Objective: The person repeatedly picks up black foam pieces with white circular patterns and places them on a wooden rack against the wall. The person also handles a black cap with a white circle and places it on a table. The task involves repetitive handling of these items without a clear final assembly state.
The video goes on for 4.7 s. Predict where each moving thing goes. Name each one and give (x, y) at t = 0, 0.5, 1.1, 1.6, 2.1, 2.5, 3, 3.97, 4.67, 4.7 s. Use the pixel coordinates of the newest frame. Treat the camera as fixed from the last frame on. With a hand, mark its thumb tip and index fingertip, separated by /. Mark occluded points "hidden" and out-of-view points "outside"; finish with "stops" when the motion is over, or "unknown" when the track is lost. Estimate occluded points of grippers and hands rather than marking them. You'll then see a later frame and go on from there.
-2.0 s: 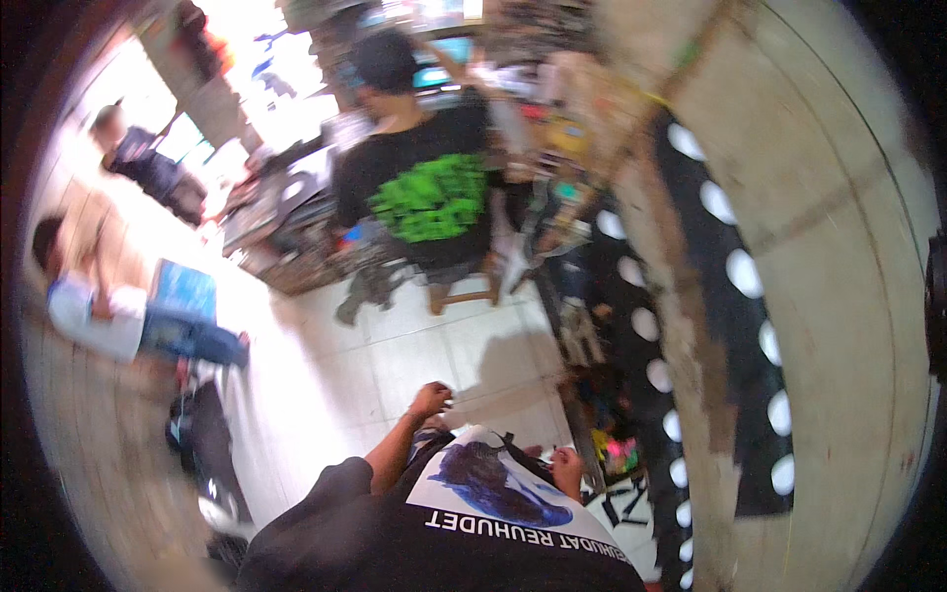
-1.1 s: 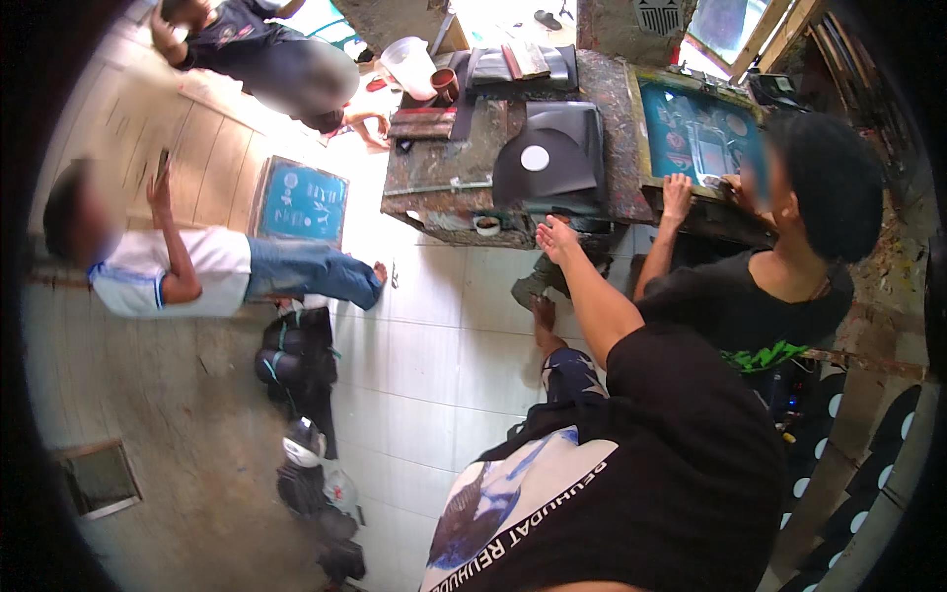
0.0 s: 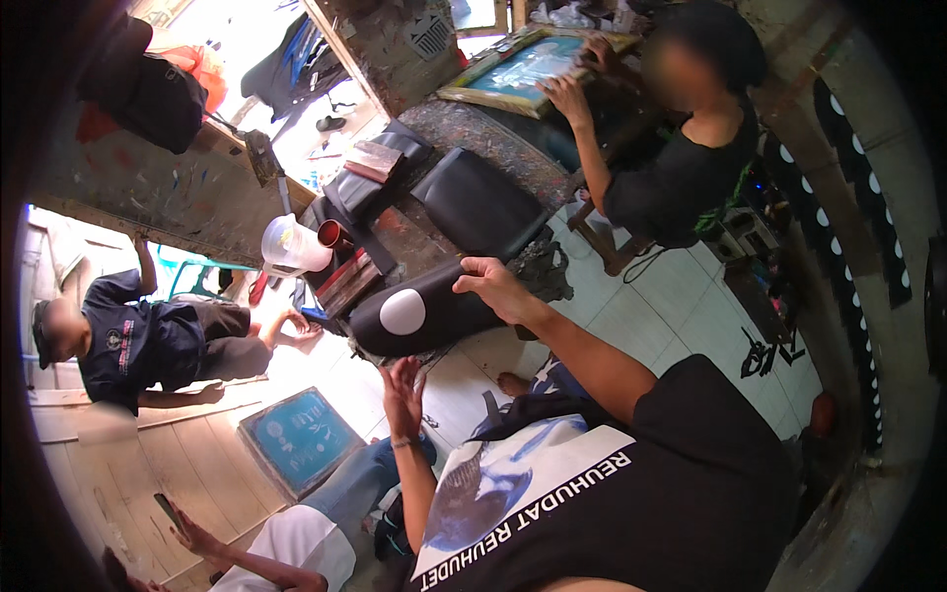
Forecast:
black foam piece with white circle: (422, 311) (426, 344) (376, 382) (379, 376) (383, 413) (394, 407) (567, 333) (804, 330) (825, 351) (825, 353)
black foam piece with white circle: hidden (554, 129) (554, 129) (456, 183) (441, 242) (487, 300) (756, 449) (893, 404) (908, 314) (908, 314)
left hand: (385, 374)/(402, 360) (376, 349)/(388, 343) (344, 422)/(352, 418) (345, 421)/(353, 414) (350, 449)/(358, 442) (364, 395)/(359, 391) (550, 327)/(552, 308) (822, 315)/(822, 311) (841, 341)/(839, 338) (842, 342)/(839, 339)
right hand: (457, 285)/(454, 282) (494, 288)/(493, 296) (536, 259)/(531, 258) (464, 269)/(467, 276) (463, 279)/(473, 284) (531, 273)/(531, 262) (721, 424)/(731, 406) (878, 422)/(877, 421) (908, 325)/(911, 316) (907, 325)/(911, 316)

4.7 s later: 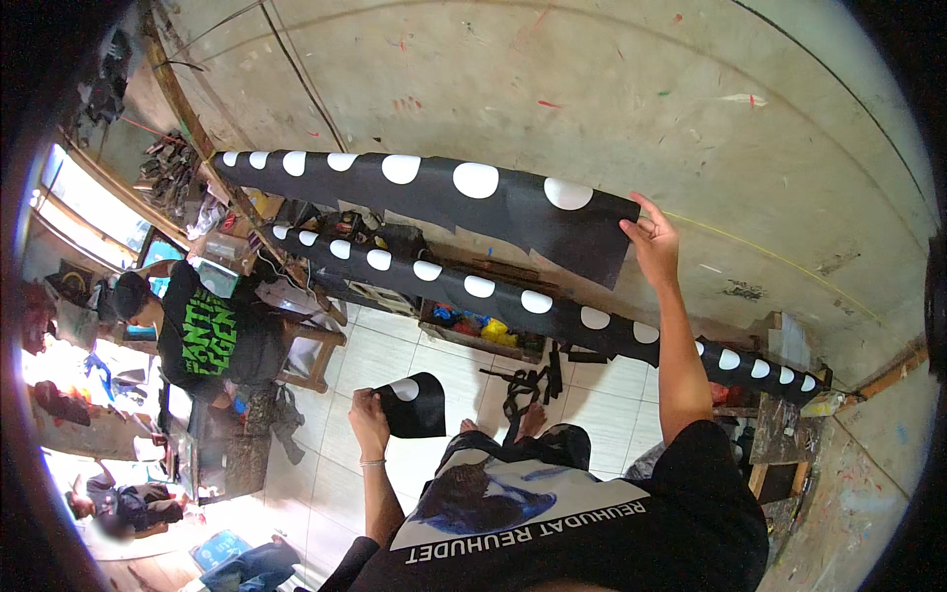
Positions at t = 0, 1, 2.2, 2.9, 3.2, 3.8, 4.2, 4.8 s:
black foam piece with white circle: (413, 403) (626, 254) (615, 251) stops
black foam piece with white circle: (574, 218) (543, 213) stops
black foam piece with white circle: hidden hidden hidden (175, 412) (175, 412) (172, 411) (152, 459) (163, 484)
left hand: (376, 395)/(371, 392) (495, 289)/(492, 271) (397, 483)/(401, 486) (388, 551)/(392, 551) (375, 556)/(381, 555) (272, 552)/(279, 552) (159, 487)/(161, 482) (165, 496)/(161, 488)
right hand: (622, 226)/(631, 198) (700, 272)/(698, 255) (555, 401)/(555, 393) (306, 435)/(310, 437) (225, 430)/(227, 434) (178, 416)/(180, 416) (152, 435)/(152, 430) (192, 447)/(195, 446)

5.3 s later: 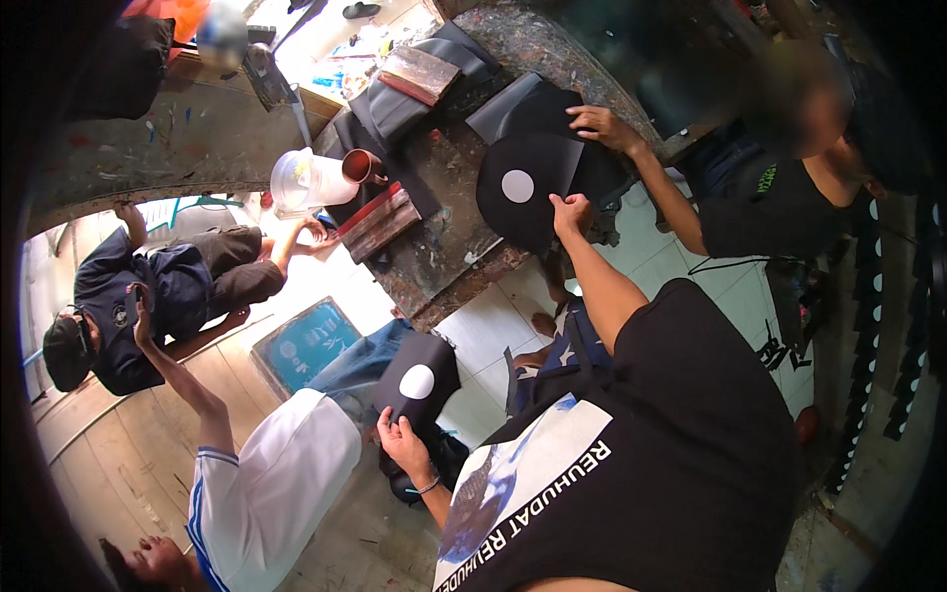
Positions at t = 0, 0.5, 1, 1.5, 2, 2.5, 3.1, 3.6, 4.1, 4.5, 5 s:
black foam piece with white circle: (417, 382) (446, 340) (590, 369) (751, 411) (822, 408) (845, 400) (829, 434) (859, 456) (844, 470) (883, 484) (882, 465)
black foam piece with white circle: (527, 188) (554, 233) (700, 452) (733, 524) (816, 505) (890, 469) (889, 446) (891, 458) stops
left hand: (403, 417)/(391, 407) (414, 363)/(406, 348) (567, 354)/(571, 344) (764, 398)/(769, 392) (833, 394)/(836, 391) (851, 397)/(851, 396) (839, 435)/(839, 432) (859, 465)/(862, 462) (842, 469)/(847, 464) (833, 459)/(833, 455) (819, 477)/(818, 472)
right hand: (554, 196)/(565, 208) (610, 244)/(607, 228) (702, 453)/(713, 444) (727, 519)/(728, 518) (800, 516)/(800, 514) (879, 484)/(884, 481) (884, 457)/(891, 452) (864, 456)/(873, 437) (851, 476)/(853, 469) (873, 494)/(878, 492) (881, 474)/(887, 470)

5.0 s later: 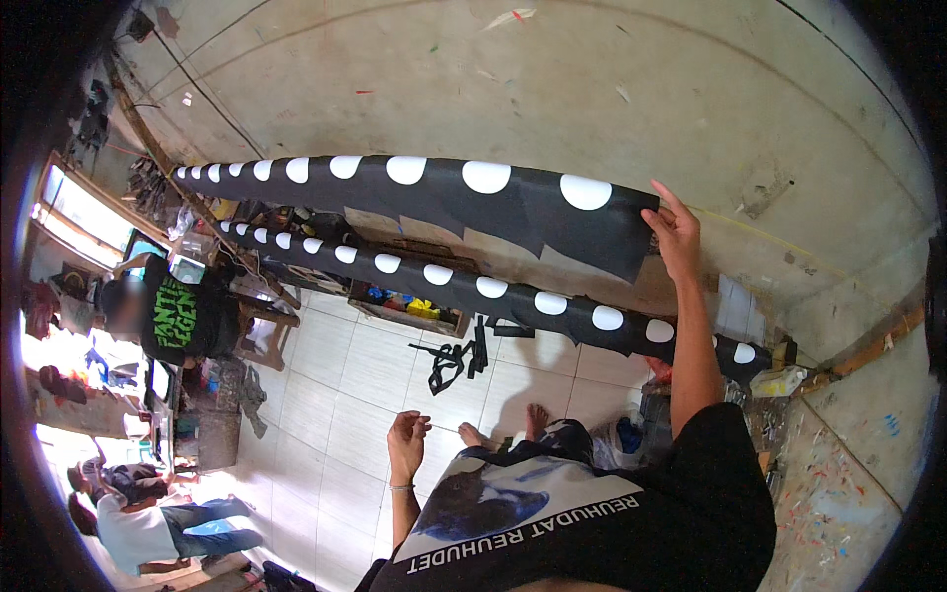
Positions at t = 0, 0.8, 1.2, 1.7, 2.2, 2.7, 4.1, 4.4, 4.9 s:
black foam piece with white circle: hidden hidden (163, 413) (163, 413) (163, 413) (167, 412) (164, 419) (147, 413) (128, 437)
left hand: (420, 418)/(419, 414) (385, 506)/(390, 504) (362, 544)/(367, 542) (299, 522)/(304, 520) (260, 533)/(265, 532) (219, 524)/(222, 524) (216, 518)/(220, 518) (199, 505)/(202, 505) (144, 457)/(147, 451)
right hand: (643, 212)/(652, 182) (413, 412)/(412, 406) (348, 403)/(351, 404) (258, 408)/(261, 410) (224, 423)/(227, 424) (185, 412)/(191, 410) (177, 419)/(183, 417) (161, 416)/(165, 410) (137, 427)/(137, 424)

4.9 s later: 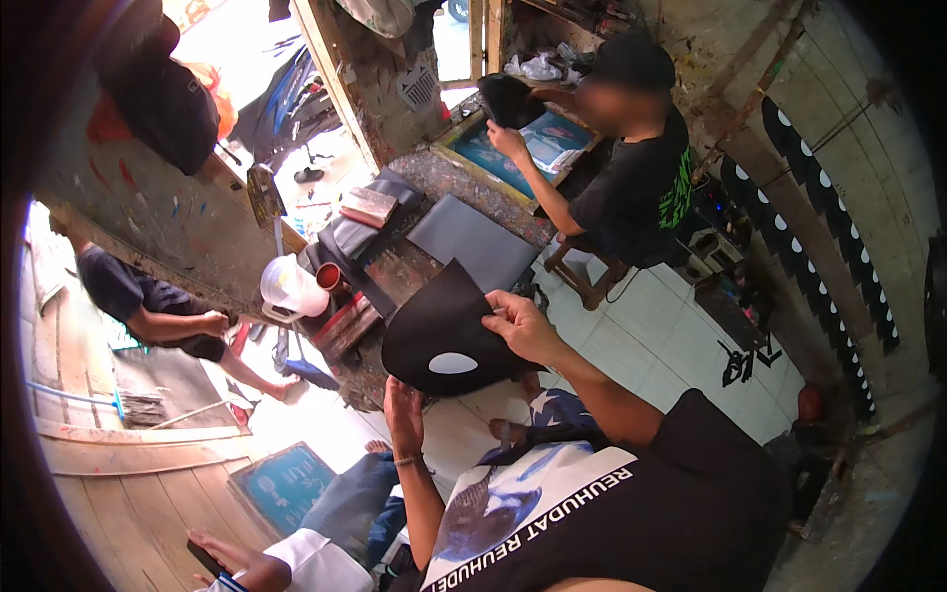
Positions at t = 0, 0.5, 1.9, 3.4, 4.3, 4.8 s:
black foam piece with white circle: (451, 340) (492, 353) (481, 419) (448, 444) (458, 435) (456, 430)
left hand: (386, 390)/(402, 375) (436, 387)/(444, 375) (428, 468)/(430, 452) (398, 462)/(403, 448) (411, 455)/(413, 441) (411, 451)/(406, 433)
right hand: (486, 318)/(482, 311) (510, 317)/(508, 307) (491, 384)/(479, 386) (484, 385)/(471, 388) (496, 377)/(484, 380) (489, 376)/(474, 374)

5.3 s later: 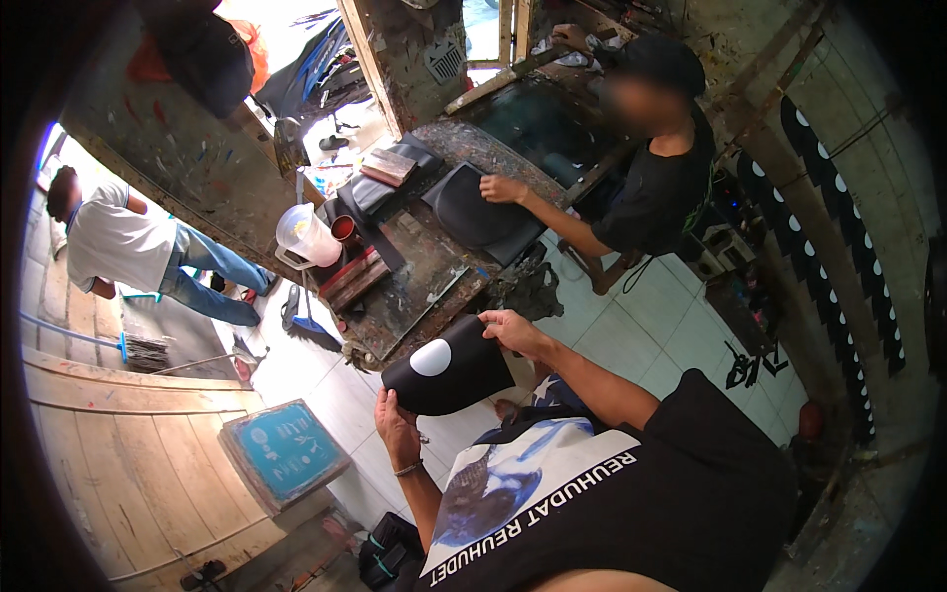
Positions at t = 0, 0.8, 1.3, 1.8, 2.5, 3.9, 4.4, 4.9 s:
black foam piece with white circle: (444, 369) (445, 374) (448, 374) (447, 374) (447, 375) (434, 360) (418, 378) (395, 322)
left hand: (391, 393)/(396, 376) (393, 394)/(398, 379) (394, 393)/(399, 378) (392, 393)/(399, 380) (393, 394)/(399, 381) (381, 387)/(388, 373) (368, 386)/(383, 378) (339, 333)/(352, 326)
right hand: (485, 333)/(473, 326) (485, 338)/(475, 334) (485, 339)/(474, 334) (483, 341)/(474, 336) (484, 342)/(474, 337) (484, 326)/(470, 326) (520, 344)/(518, 349) (555, 341)/(550, 347)

